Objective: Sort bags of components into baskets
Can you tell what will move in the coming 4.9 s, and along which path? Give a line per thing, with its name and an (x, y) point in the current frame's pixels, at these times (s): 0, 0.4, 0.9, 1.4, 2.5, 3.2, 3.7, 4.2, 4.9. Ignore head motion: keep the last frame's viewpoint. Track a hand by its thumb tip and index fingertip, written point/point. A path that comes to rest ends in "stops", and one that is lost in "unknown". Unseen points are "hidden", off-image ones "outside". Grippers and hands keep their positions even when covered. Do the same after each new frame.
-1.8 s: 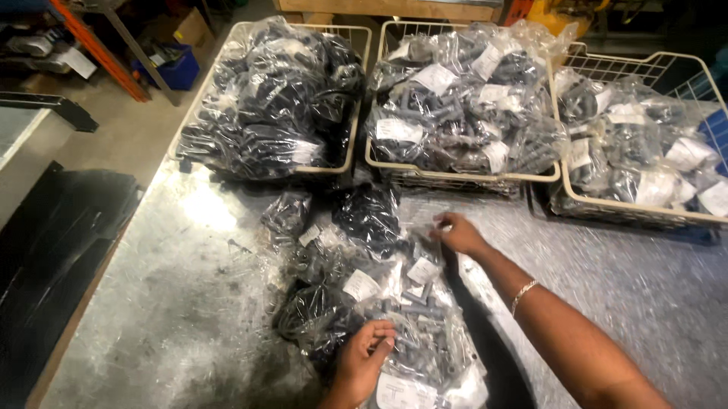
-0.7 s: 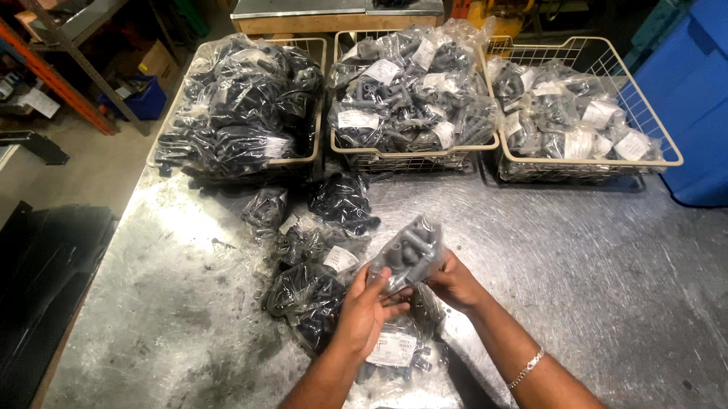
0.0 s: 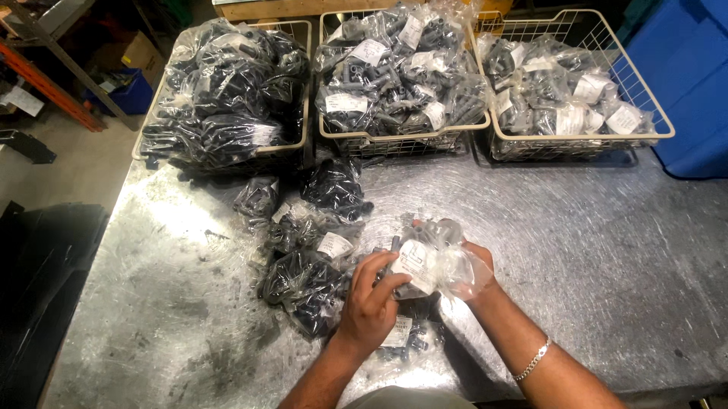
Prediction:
clear bag of small grey fittings: (432, 259) (435, 233) (533, 29) (565, 57) (565, 57) (565, 57) (565, 57) hidden hidden
large clear bag of black fittings: (336, 190) (336, 190) (336, 190) (336, 190) (388, 209) (372, 249) (363, 277) (338, 267) (331, 260)
left hand: (383, 290)/(406, 276) (396, 292)/(397, 264) (399, 329)/(388, 304) (393, 323)/(388, 295) (379, 264)/(343, 226) (314, 222)/(337, 232) (303, 227)/(320, 244) (323, 269)/(320, 253) (317, 314)/(357, 281)
right hand: (458, 243)/(433, 228) (468, 221)/(455, 212) (567, 72)/(564, 69) (395, 232)/(396, 225) (400, 179)/(394, 187) (396, 177)/(383, 199) (391, 284)/(354, 240) (361, 282)/(356, 245) (353, 274)/(358, 219)

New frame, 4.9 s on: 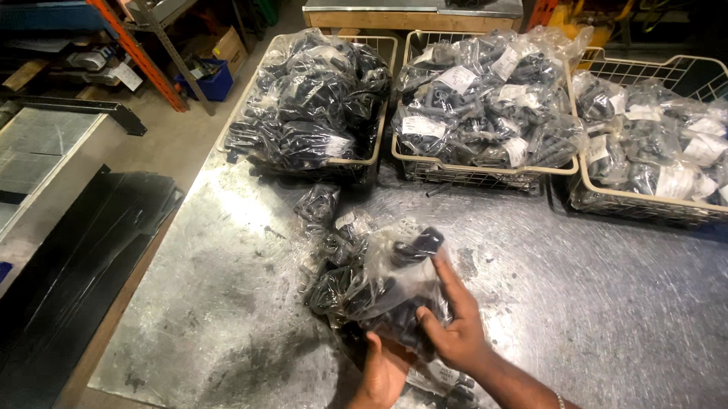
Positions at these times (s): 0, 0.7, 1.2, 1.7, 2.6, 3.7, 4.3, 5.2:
large clear bag of black fittings: (396, 286) (309, 125) (309, 73) (295, 73) stops
small clear bag of grey fittings: (317, 206) (317, 206) (317, 206) (321, 201) (383, 234) (537, 255) (661, 116) hidden
clear bag of grey tee fittings: (439, 311) (439, 311) (439, 311) (439, 311) (439, 311) (439, 311) (439, 311) (454, 309)
left hand: (368, 335)/(411, 309) (277, 131)/(286, 113) (305, 91)/(285, 80) (316, 187)/(300, 183) (359, 229)/(362, 212) (436, 346)/(431, 322) (409, 311)/(416, 302) (378, 280)/(413, 281)
right hand: (420, 308)/(435, 252) (417, 286)/(421, 256) (436, 281)/(440, 261) (431, 293)/(430, 275) (442, 304)/(437, 294) (583, 254)/(572, 250) (548, 213)/(540, 212) (457, 294)/(451, 291)

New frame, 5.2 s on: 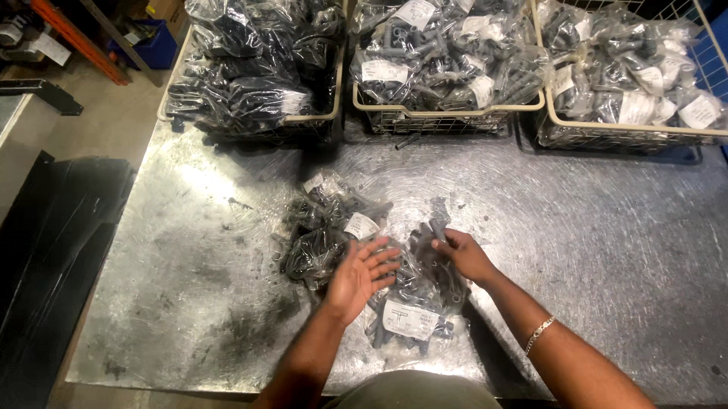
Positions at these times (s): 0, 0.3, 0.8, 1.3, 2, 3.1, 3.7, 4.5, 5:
clear bag of grey tee fittings: (432, 259) (433, 258) (430, 262) (435, 261) (442, 207) (428, 222) (421, 238) (436, 221) (421, 213)
left hand: (350, 240)/(386, 237) (397, 268)/(392, 252) (403, 263)/(397, 248) (421, 230)/(415, 230) (428, 208)/(429, 204) (420, 195)/(422, 189) (433, 193)/(435, 187) (396, 203)/(424, 240) (442, 228)/(381, 183)
right hand: (432, 245)/(426, 242) (442, 242)/(432, 240) (438, 262)/(443, 276) (444, 279)/(444, 281) (475, 205)/(472, 202) (445, 194)/(442, 189) (411, 207)/(410, 202) (462, 187)/(447, 189) (459, 175)/(456, 187)

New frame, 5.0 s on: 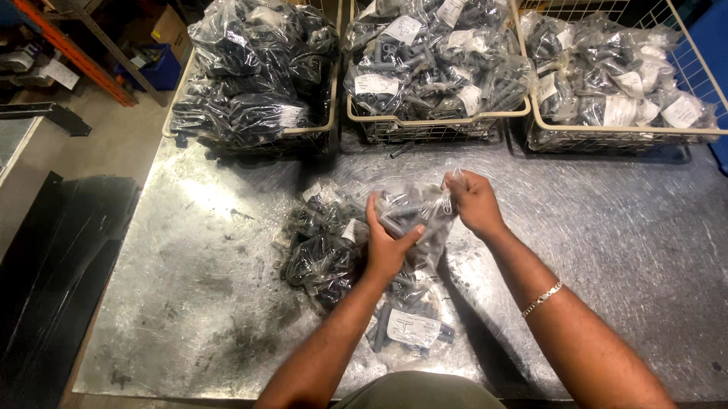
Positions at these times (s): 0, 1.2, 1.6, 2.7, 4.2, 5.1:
clear bag of grey tee fittings: (416, 222) (421, 231) (418, 236) (420, 260) (469, 26) (469, 26)
clear bag of short grey pipe fittings: (392, 278) (392, 278) (392, 278) (392, 278) (392, 278) (395, 259)
left hand: (432, 233)/(373, 192) (374, 222)/(416, 247) (434, 281)/(424, 263) (421, 296)/(444, 285) (370, 262)/(367, 250) (353, 259)/(339, 242)
right hand: (447, 182)/(445, 194) (439, 201)/(431, 200) (440, 199)/(451, 200) (431, 247)/(414, 246) (446, 167)/(461, 133) (404, 268)/(409, 257)

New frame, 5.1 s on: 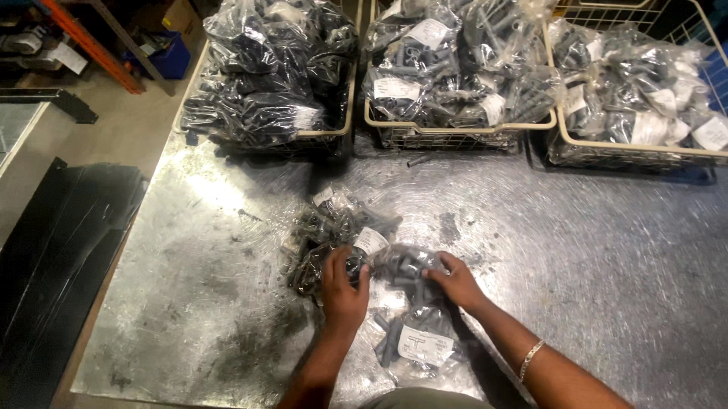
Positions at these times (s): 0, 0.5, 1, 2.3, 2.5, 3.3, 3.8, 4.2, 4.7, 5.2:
clear bag of short grey pipe fittings: (407, 268) (448, 238) (436, 233) outside stops
small labelled bag of grey tubes: (371, 234) (371, 234) (371, 234) (371, 234) (371, 234) (369, 232) (431, 245) (433, 245) (433, 263) (433, 272)
left hand: (366, 267)/(352, 249) (435, 256)/(427, 240) (411, 249)/(411, 234) (353, 230)/(360, 235) (335, 237)/(339, 230) (308, 276)/(303, 261) (422, 266)/(405, 251) (426, 269)/(418, 255) (436, 275)/(422, 252) (419, 250)/(420, 246)
right hand: (417, 279)/(422, 267) (470, 251)/(463, 244) (428, 277)/(457, 238) (423, 102)/(414, 112) (427, 178)/(423, 181) (389, 253)/(382, 231) (427, 259)/(441, 257) (454, 270)/(461, 255) (450, 252)/(443, 242) (457, 255)/(451, 252)

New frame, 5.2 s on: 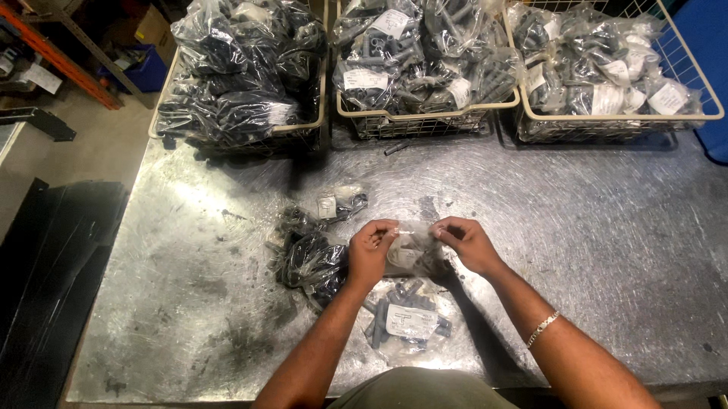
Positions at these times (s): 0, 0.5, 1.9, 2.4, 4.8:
small labelled bag of grey tubes: (411, 250) (403, 256) (402, 224) (424, 224) outside
left hand: (396, 230)/(396, 226) (383, 238)/(382, 236) (404, 231)/(393, 217) (394, 254)/(390, 239) unknown
right hand: (433, 232)/(427, 230) (430, 234)/(424, 231) (423, 210)/(417, 201) (439, 188)/(436, 187) outside

